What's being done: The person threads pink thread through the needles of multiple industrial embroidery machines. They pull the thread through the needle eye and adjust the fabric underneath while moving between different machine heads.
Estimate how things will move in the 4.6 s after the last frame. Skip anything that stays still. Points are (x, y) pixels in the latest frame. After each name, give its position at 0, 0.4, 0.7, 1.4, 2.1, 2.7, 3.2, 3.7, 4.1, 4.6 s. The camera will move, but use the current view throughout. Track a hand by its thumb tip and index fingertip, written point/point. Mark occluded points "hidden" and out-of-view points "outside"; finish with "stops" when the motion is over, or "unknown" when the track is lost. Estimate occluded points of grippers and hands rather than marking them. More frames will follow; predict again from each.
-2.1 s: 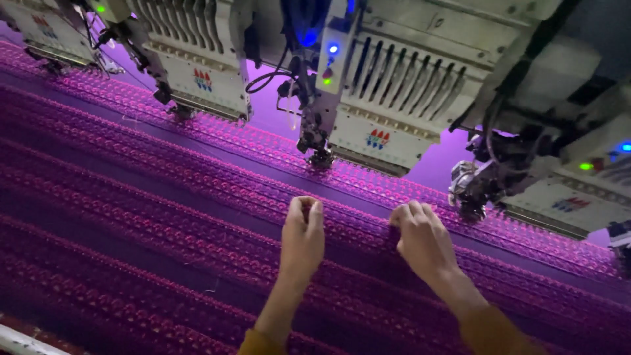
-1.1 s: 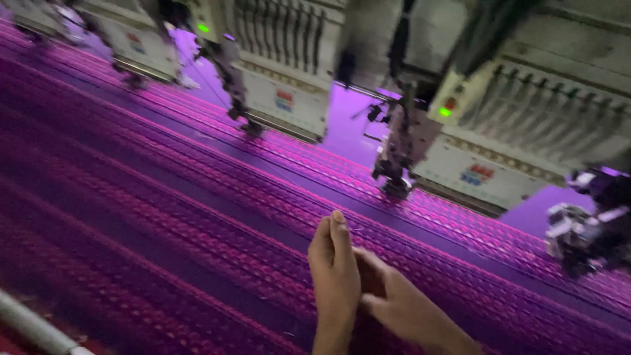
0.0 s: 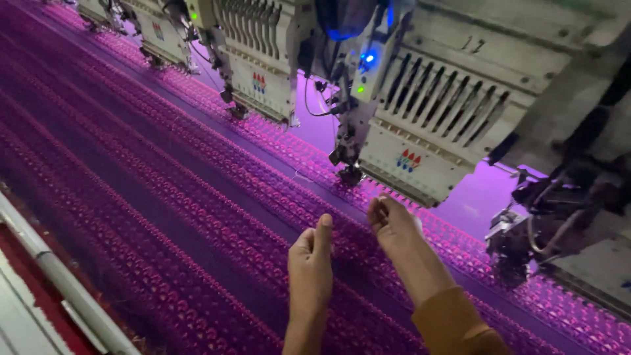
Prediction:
pink thread strand: (375, 200) (372, 191) (369, 198) (370, 190) (344, 248) (329, 230) (419, 249) (345, 227) (357, 243) (358, 247)
left hand: (323, 219)/(317, 254) (315, 215)/(312, 249) (315, 215)/(314, 251) (309, 214)/(306, 250) (334, 239)/(351, 235) (284, 207)/(293, 207) (418, 256)/(404, 283) (331, 223)/(333, 239) (327, 219)/(337, 229) (335, 215)/(350, 223)
right hand: (382, 197)/(381, 200) (376, 192)/(376, 194) (371, 200)/(371, 202) (371, 190)/(373, 191) (340, 336)/(342, 340) (428, 266)/(424, 270) (378, 282)/(373, 288) (351, 230)/(349, 223) (368, 240)/(365, 241) (367, 268)/(359, 269)

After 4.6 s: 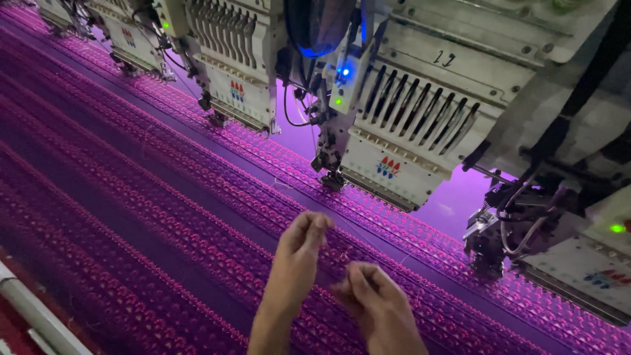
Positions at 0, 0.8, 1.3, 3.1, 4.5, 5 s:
pink thread strand: (343, 254) (350, 207) (354, 188) hidden hidden hidden
left hand: (320, 223)/(335, 231) (327, 223)/(340, 241) (360, 228)/(360, 245) unknown
right hand: (352, 274)/(344, 275) (362, 182)/(365, 187) (358, 180)/(358, 177) (331, 161)/(308, 187) (359, 117)/(349, 123) outside

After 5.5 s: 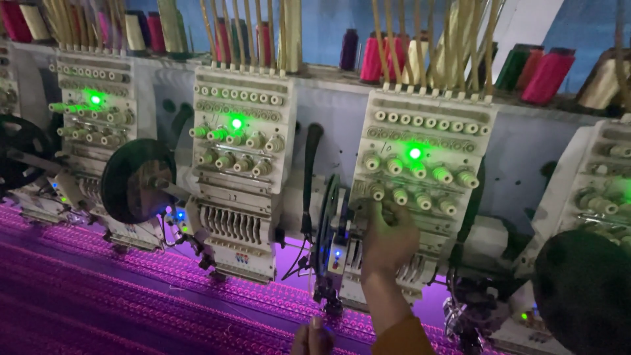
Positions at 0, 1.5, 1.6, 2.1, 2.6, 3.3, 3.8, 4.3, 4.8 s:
left hand: (315, 322)/(328, 339) (351, 286)/(362, 292) (372, 306)/(383, 311) outside unknown
right hand: (374, 202)/(379, 204) (389, 242)/(386, 244) (387, 272)/(379, 293) outside unknown

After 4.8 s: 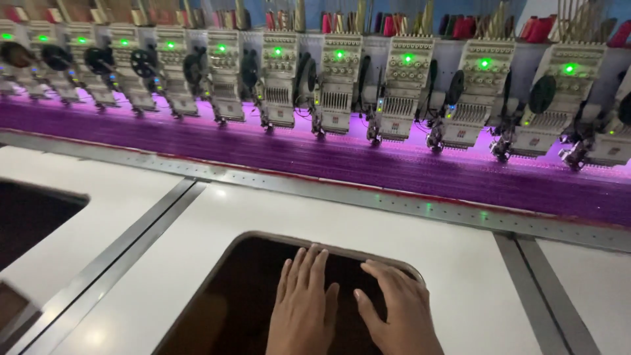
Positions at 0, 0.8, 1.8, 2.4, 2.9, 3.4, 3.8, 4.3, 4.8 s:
left hand: (336, 285)/(324, 252) (353, 167)/(348, 165) (356, 148)/(356, 149) (365, 146)/(365, 150) (362, 147)/(365, 147) (362, 146)/(364, 149) (364, 145)/(366, 147) (361, 144)/(363, 147) (372, 146)/(374, 148)
right hand: (358, 293)/(362, 266) (362, 173)/(363, 163) (363, 149)/(366, 148) (368, 160)/(368, 159) (384, 157)/(382, 159) (371, 164)/(369, 171) (370, 140)/(366, 143) (367, 138)/(365, 140) (395, 153)/(397, 153)

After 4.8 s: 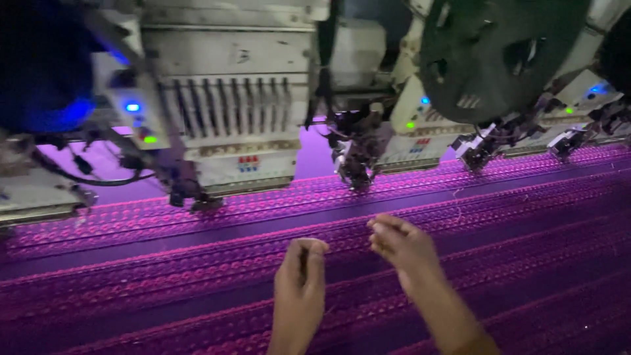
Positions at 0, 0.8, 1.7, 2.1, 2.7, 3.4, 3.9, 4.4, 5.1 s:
left hand: (318, 248)/(326, 253) (295, 226)/(302, 232) (320, 235)/(332, 231) (344, 234)/(352, 229) (359, 232)/(371, 228) (361, 256)/(370, 259) (316, 313)/(329, 323) (314, 251)/(328, 251) (318, 260)/(327, 263)
right hand: (376, 227)/(376, 219) (315, 191)/(319, 189) (345, 275)/(349, 266) (380, 173)/(375, 168) (380, 168)/(372, 170) (365, 281)/(367, 289) (342, 238)/(326, 236) (345, 277)/(339, 286) (319, 185)/(321, 190)

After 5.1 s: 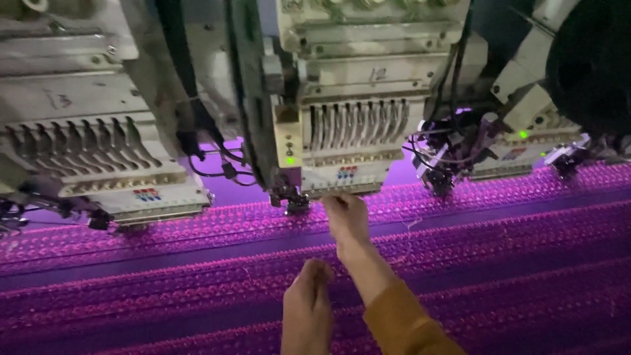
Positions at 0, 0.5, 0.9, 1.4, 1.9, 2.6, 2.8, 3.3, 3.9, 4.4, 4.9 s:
loose pink thread: (409, 239) (409, 239) (415, 235) (409, 228) (411, 238) (403, 249) (401, 251) (405, 254) (394, 257) (401, 252) (397, 254)
left hand: (319, 280)/(328, 283) (350, 261)/(362, 259) (376, 238)/(384, 227) (384, 253)/(391, 244) (389, 249)/(399, 255) (381, 249)/(390, 253) stops
right hand: (325, 203)/(325, 208) (415, 222)/(419, 221) (413, 207)/(409, 211) (409, 241)/(407, 247) (424, 227)/(420, 223) (411, 223)/(412, 224) (408, 233)/(405, 229) (422, 233)/(420, 243) (404, 231)/(401, 236) (424, 241)/(421, 250) (407, 236)/(411, 249)

